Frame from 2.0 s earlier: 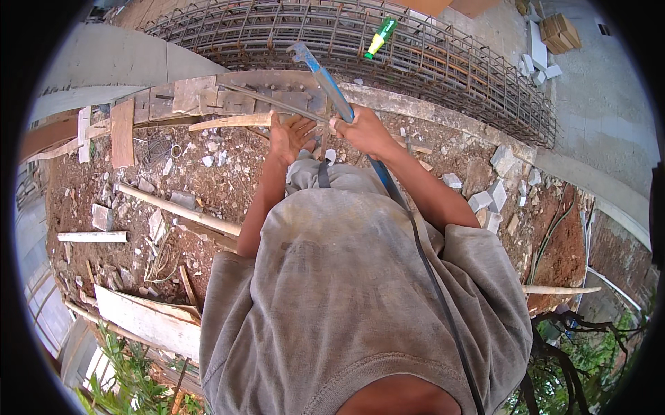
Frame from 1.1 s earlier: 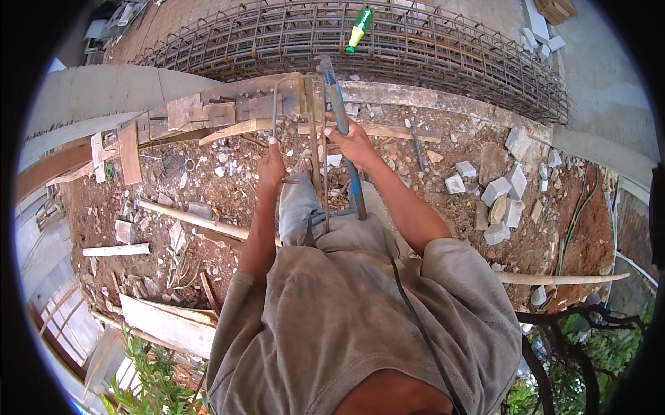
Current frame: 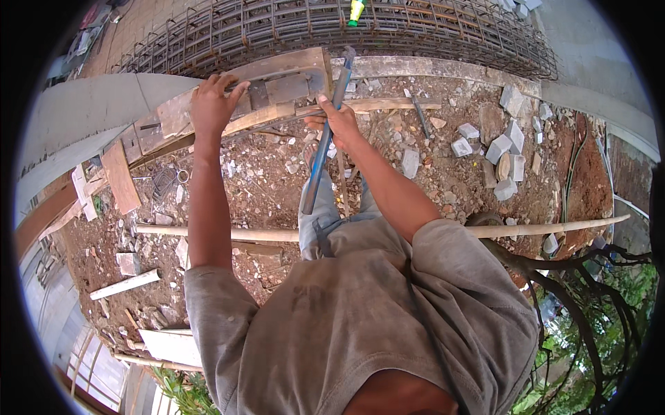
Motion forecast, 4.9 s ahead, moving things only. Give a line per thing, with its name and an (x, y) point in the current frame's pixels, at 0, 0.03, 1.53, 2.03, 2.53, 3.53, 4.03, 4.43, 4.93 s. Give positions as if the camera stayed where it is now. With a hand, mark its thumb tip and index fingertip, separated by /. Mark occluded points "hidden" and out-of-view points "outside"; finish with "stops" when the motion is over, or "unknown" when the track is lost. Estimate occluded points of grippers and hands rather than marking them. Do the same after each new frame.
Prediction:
blue-handled rebar bending tool: (328, 127) (328, 129) (326, 133) (372, 115) (388, 76) (368, 102) (376, 94) (369, 98) (368, 107)
bent steel rebar stirrup: (286, 75) (284, 75) (269, 84) (271, 86) (267, 87) (261, 85) (267, 80) (264, 82) (264, 86)
left hand: (245, 83)/(230, 78) (244, 84)/(230, 77) (217, 96)/(201, 75) (223, 100)/(203, 81) (217, 102)/(200, 82) stops
right hand: (323, 97)/(319, 105) (322, 97)/(319, 106) (317, 103)/(313, 114) (356, 115)/(359, 120) (383, 84)/(386, 72) (397, 119)/(408, 121) (414, 112)/(433, 110) (404, 113)/(421, 111) (401, 123)/(421, 127)

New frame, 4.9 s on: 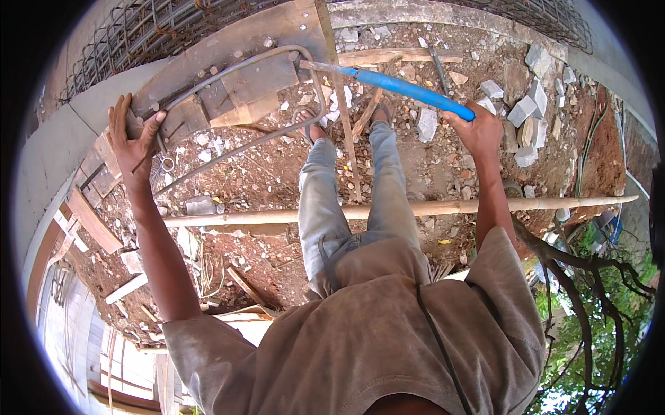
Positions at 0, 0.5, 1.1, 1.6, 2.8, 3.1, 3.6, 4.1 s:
blue-handled rebar bending tool: (390, 83) (395, 95) (391, 95) (402, 78) (336, 108) (338, 80) (411, 78) hidden
bent steel rebar stirrup: (229, 71) (231, 72) (231, 71) (229, 69) (201, 86) (200, 105) (176, 146) (210, 321)
left hand: (161, 112)/(130, 94) (161, 113)/(128, 97) (159, 114)/(126, 97) (172, 109)/(136, 91) (70, 156)/(83, 142) (139, 186)/(157, 158) (61, 206)/(105, 211) (62, 200)/(161, 172)
right hand: (438, 113)/(463, 116) (437, 125)/(466, 130) (431, 130)/(463, 138) (444, 109)/(470, 113) (321, 78)/(305, 84) (321, 40)/(289, 52) (373, 84)/(363, 84) outside/(422, 414)

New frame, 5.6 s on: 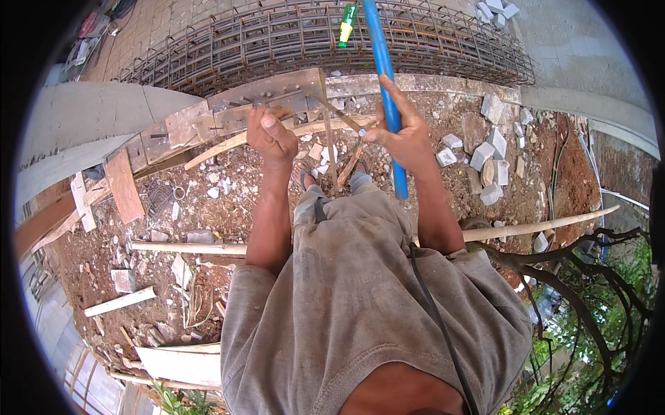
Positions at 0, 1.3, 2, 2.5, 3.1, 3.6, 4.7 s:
blue-handled rebar bending tool: (388, 93) (385, 89) (372, 87) (356, 85) (407, 118) (350, 75) (365, 68)
bent steel rebar stirrup: (306, 95) (317, 94) (295, 90) (286, 94) (289, 97) (284, 96) (282, 106)
left hand: (267, 113)/(285, 111) (273, 100)/(282, 101) (229, 130)/(235, 135) (226, 131)/(235, 138) (225, 128)/(237, 137) (228, 120)/(224, 141) (229, 118)/(222, 146)
right hand: (355, 134)/(381, 75) (386, 111)/(362, 110) (372, 63)/(366, 72) (348, 71)/(346, 77) (397, 132)/(415, 123) (353, 105)/(369, 110) (378, 85)/(390, 87)

